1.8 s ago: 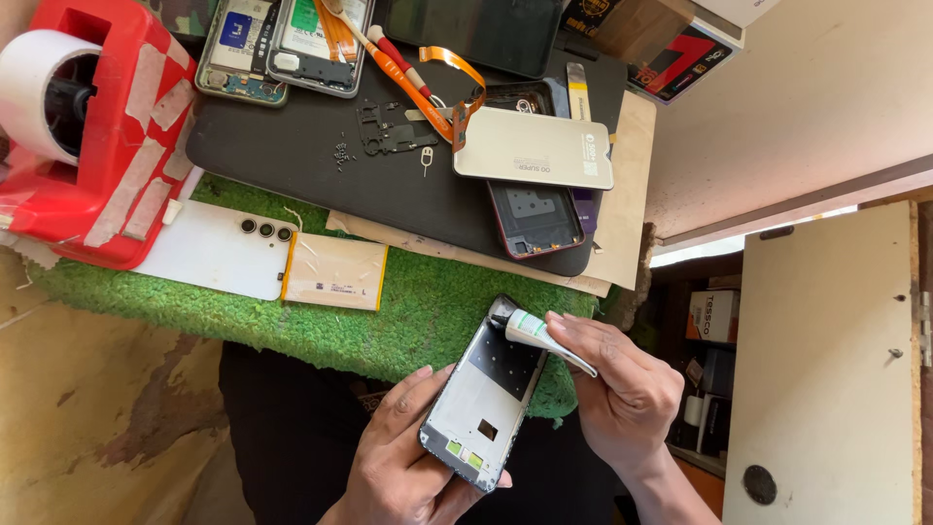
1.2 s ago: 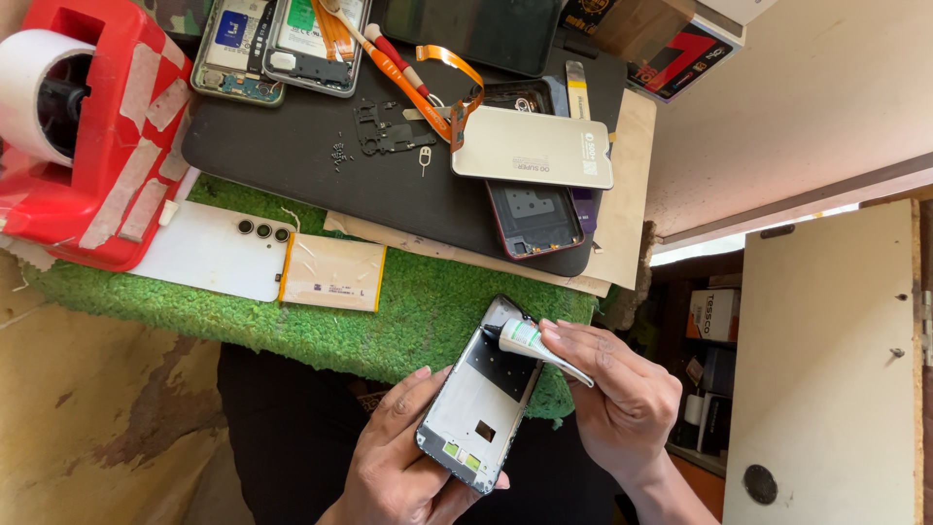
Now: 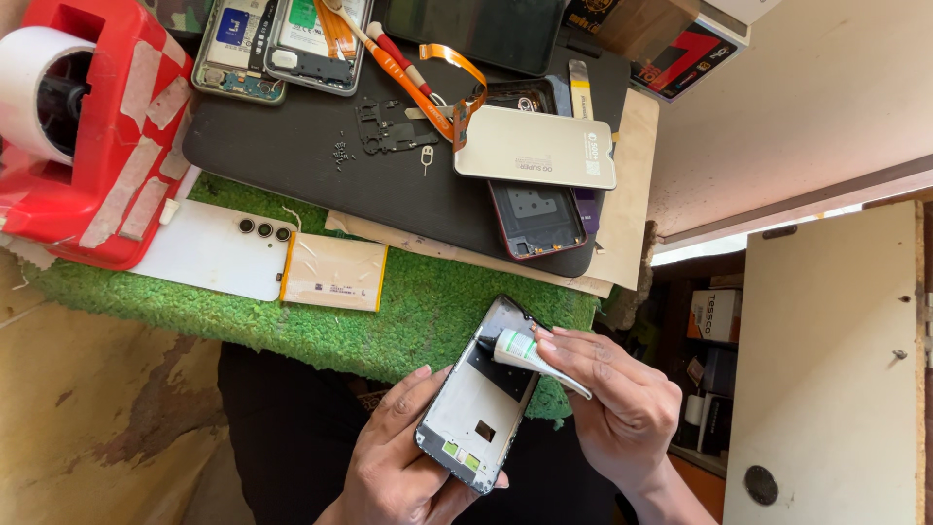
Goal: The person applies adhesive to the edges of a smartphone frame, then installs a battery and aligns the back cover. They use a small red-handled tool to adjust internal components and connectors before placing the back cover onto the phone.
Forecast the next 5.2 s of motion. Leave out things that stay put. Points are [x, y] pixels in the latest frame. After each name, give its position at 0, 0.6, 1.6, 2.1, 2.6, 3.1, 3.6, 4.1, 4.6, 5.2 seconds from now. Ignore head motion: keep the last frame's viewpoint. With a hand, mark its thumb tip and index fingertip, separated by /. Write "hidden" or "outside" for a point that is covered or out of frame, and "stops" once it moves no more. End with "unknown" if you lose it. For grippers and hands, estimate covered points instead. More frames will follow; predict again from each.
black and silver phone frame: [483, 395] [483, 395] [485, 394] [485, 395] [486, 394] [484, 393] [484, 393] [482, 390] [459, 369] [456, 382]
white glue tube: [534, 359] [546, 334] [552, 321] [554, 324] [557, 323] [552, 322] [547, 328] [557, 338] [585, 330] [608, 360]
left hand: [504, 477]/[479, 442] [504, 477]/[481, 442] [511, 491]/[480, 439] [510, 495]/[479, 439] [511, 495]/[480, 441] [509, 491]/[479, 440] [509, 489]/[482, 439] [504, 481]/[473, 450] [448, 491]/[409, 389] [415, 406]/[419, 408]
right hand: [554, 366]/[545, 339] [571, 345]/[555, 320] [572, 331]/[563, 303] [582, 333]/[567, 307] [587, 333]/[567, 307] [581, 332]/[562, 305] [574, 335]/[557, 312] [575, 341]/[566, 322] [594, 339]/[598, 310] [617, 369]/[626, 340]

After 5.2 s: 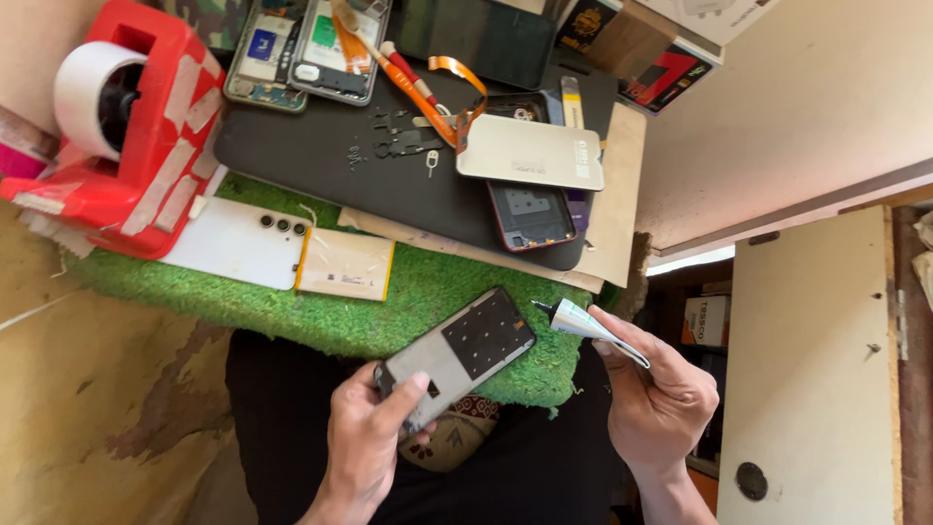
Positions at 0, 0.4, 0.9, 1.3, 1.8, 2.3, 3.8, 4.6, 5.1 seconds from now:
black and silver phone frame: [456, 359] [453, 401] [453, 381] [453, 376] stops
white glue tube: [592, 330] [585, 353] [585, 354] [588, 353] [576, 351] [573, 343] [569, 327] [573, 339] [575, 336]
left hand: [419, 378]/[422, 383] [428, 420]/[433, 408] [357, 393]/[424, 393] [371, 403]/[407, 378] [370, 404]/[398, 377] stops
right hand: [600, 339]/[607, 311] [597, 359]/[597, 331] [599, 358]/[598, 332] [601, 357]/[600, 332] [590, 355]/[585, 329] [586, 348]/[582, 324] [582, 333]/[579, 309] [584, 345]/[579, 319] [589, 340]/[584, 316]

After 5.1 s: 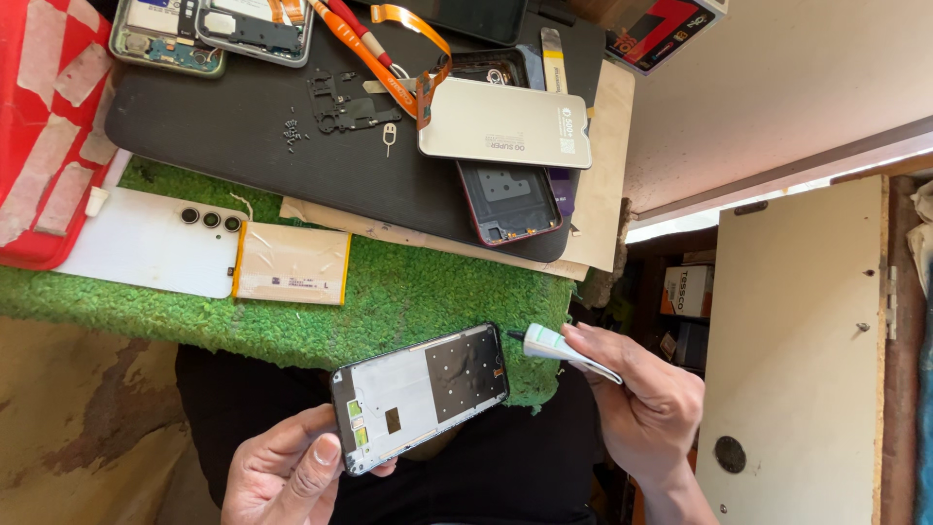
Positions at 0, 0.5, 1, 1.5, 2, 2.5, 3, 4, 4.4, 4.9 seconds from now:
black and silver phone frame: [420, 395] [422, 395] [422, 397] [422, 398] [422, 403] [421, 405] [416, 411] [416, 423] [416, 408] [467, 402]
white glue tube: [564, 351] [548, 344] [532, 350] [516, 359] [499, 371] [482, 382] [458, 400] [528, 367] [609, 389] [685, 413]
left hand: [325, 442]/[359, 403] [329, 442]/[365, 402] [331, 444]/[367, 408] [335, 445]/[366, 410] [336, 450]/[370, 412] [337, 454]/[377, 413] [336, 465]/[378, 421] [338, 490]/[373, 437] [412, 503]/[413, 449] [508, 498]/[505, 482]
right hand: [579, 354]/[575, 329] [564, 350]/[558, 325] [549, 354]/[542, 329] [538, 363]/[527, 338] [514, 372]/[508, 352] [494, 383]/[492, 361] [466, 399]/[468, 379] [543, 390]/[541, 316] [633, 421]/[617, 340] [734, 447]/[696, 382]

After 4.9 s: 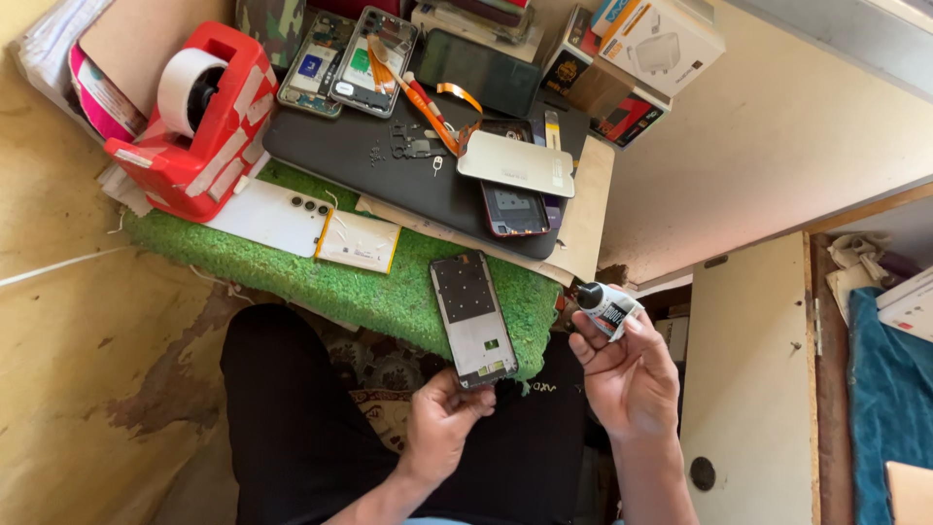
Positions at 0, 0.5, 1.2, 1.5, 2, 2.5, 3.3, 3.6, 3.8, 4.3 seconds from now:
white glue tube: [608, 308] [445, 416] [403, 373] [411, 352] [414, 348] [446, 333] [314, 308] [269, 297] [268, 302] [358, 305]
small white glue cap: [241, 184] [241, 184] [241, 184] [241, 184] [241, 184] [241, 184] [241, 184] [297, 193] [337, 199] [451, 218]
left hand: [494, 390]/[493, 379] [395, 344]/[396, 325] [386, 337]/[404, 339] [388, 335]/[406, 340] [391, 330]/[402, 350] [386, 325]/[395, 350] [330, 300]/[348, 278] [280, 287]/[296, 270] [282, 291]/[299, 276] [373, 303]/[398, 282]
right hand: [634, 323]/[616, 291] [437, 427]/[457, 400] [413, 377]/[423, 354] [418, 367]/[425, 331] [420, 361]/[426, 324] [447, 342]/[465, 310] [259, 193]/[240, 193] [143, 176]/[141, 177] [161, 168]/[166, 176] [421, 225]/[407, 199]

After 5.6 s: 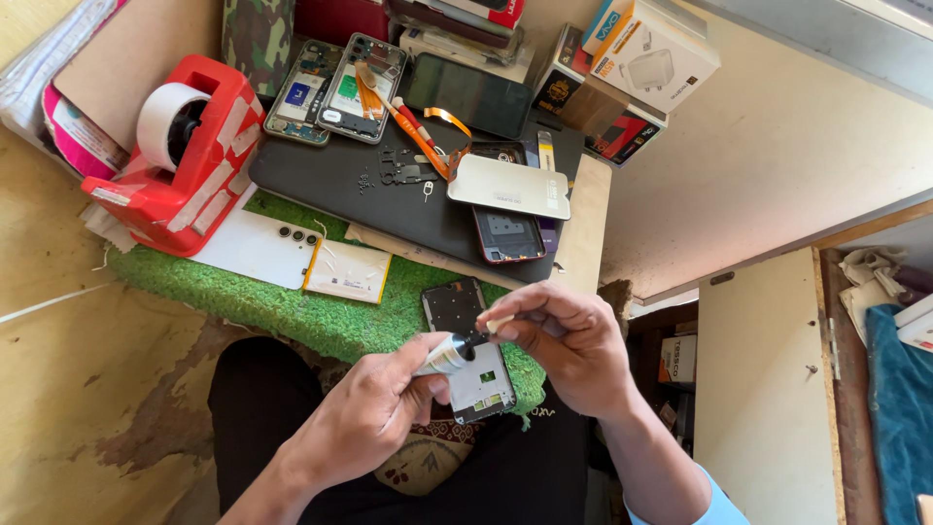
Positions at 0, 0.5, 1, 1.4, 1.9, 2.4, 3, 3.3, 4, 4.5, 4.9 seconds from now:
white glue tube: [436, 359] [444, 377] [431, 386] [236, 247] [238, 244] [200, 271] stops
small white glue cap: [499, 324] [416, 285] [340, 250] [285, 224] [269, 209] stops
silver-backed phone screen with orange flex cable: [509, 187] [509, 187] [509, 187] [509, 187] [508, 186] [511, 183] [576, 258] [578, 364] [684, 460] [717, 454] [736, 455]
left hand: [431, 378]/[455, 333] [422, 380]/[446, 336] [399, 390]/[427, 344] [256, 260]/[228, 212] [269, 257]/[220, 201] [324, 349]/[228, 230] [449, 441]/[406, 262] [508, 473]/[501, 329] outside/[604, 413] outside/[588, 445] [399, 330]/[491, 293]
right hand: [503, 332]/[493, 322] [475, 349]/[505, 375] [459, 375]/[486, 381] [520, 319]/[526, 311] [539, 231]/[554, 152] [548, 224]/[559, 143] [649, 359]/[682, 203] [668, 482]/[677, 297] outside/[668, 386] outside/[687, 407] outside/[731, 416]

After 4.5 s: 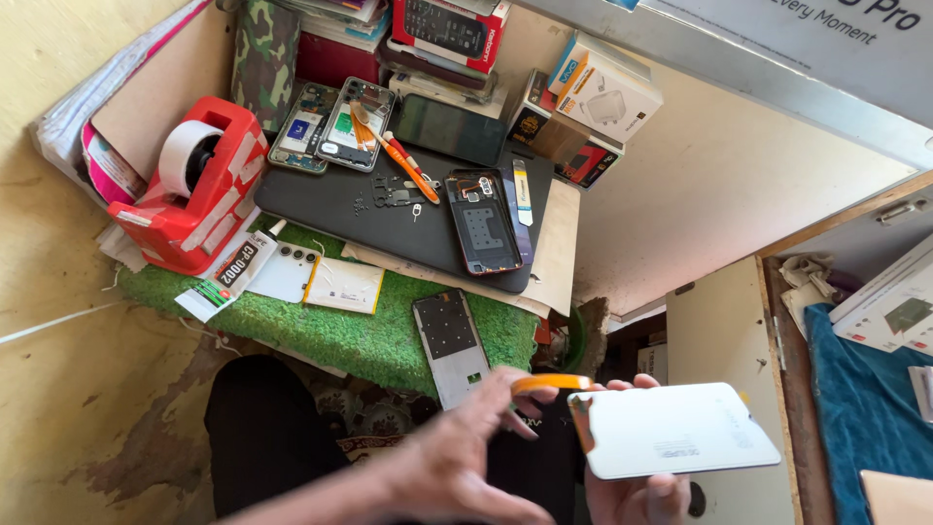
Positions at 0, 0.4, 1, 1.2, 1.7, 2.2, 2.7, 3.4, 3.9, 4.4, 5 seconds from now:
black and silver phone frame: [452, 353] [452, 353] [465, 348] [467, 350] [445, 369] [427, 357] [424, 364] [440, 385] [443, 387] [441, 379] [447, 361]
silver-backed phone screen with orange flex cable: [675, 430] [699, 433] [690, 423] [682, 420] [627, 401] [590, 412] [567, 406] [481, 379] [456, 387] [449, 375] [452, 357]
left hand: outside/[556, 402] [396, 325]/[475, 292] [398, 342]/[453, 286] [413, 354]/[453, 290] [415, 334]/[442, 287] [395, 320]/[420, 273] [396, 332]/[417, 279] [425, 342]/[441, 304] [424, 343]/[444, 306] [426, 337]/[446, 301] [432, 326]/[452, 293]
right hand: [663, 471]/[641, 381] [690, 469]/[678, 388] [686, 458]/[682, 381] [679, 456]/[676, 378] [613, 434]/[599, 373] [572, 450]/[570, 383] [549, 452]/[549, 378] [477, 416]/[479, 347] [455, 433]/[464, 344] [448, 423]/[458, 338] [449, 407]/[465, 323]

